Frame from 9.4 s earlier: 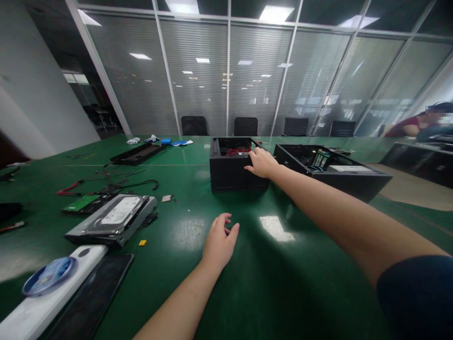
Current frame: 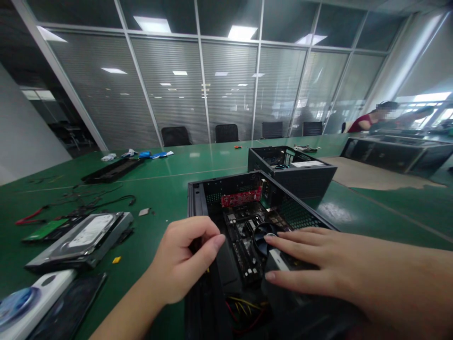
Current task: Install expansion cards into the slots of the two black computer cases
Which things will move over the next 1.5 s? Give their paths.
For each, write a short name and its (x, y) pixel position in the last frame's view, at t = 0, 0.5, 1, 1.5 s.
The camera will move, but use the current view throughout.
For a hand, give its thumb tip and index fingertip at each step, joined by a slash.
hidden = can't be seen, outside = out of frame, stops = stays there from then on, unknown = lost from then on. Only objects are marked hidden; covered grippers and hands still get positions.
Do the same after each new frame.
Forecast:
black computer case with black fan: (262, 255) (210, 195) (198, 169) (198, 171)
black computer case with blue fan: (292, 172) (292, 172) (292, 172) (277, 175)
left hand: (219, 237)/(213, 252) (194, 223)/(194, 238) (212, 234)/(207, 243) (214, 230)/(206, 241)
right hand: (345, 324)/(270, 266) (231, 205)/(210, 179) (210, 172)/(214, 158) (258, 162)/(268, 163)

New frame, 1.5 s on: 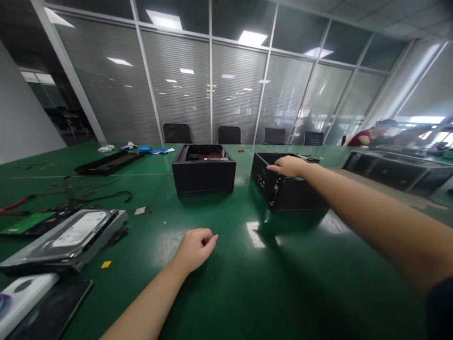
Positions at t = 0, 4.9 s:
right hand: (267, 167)/(277, 170) (254, 199)/(252, 200)

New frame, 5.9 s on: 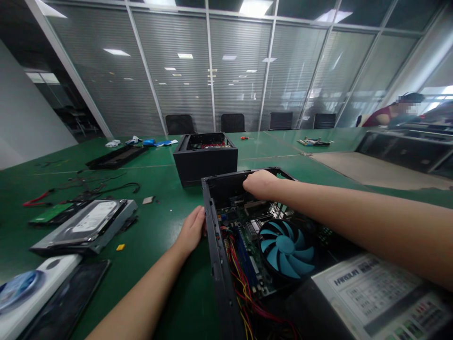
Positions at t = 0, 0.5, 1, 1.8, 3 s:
black computer case with blue fan: hidden (298, 263) (292, 205) (289, 169) (272, 156)
right hand: (252, 192)/(251, 190) outside/(311, 339) unknown

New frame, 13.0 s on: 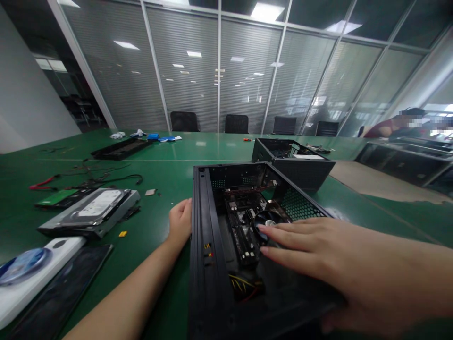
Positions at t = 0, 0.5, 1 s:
black computer case with black fan: (258, 246) (229, 192) (222, 169)
right hand: (325, 320)/(265, 253) (243, 204)/(224, 173) (228, 174)/(221, 146)

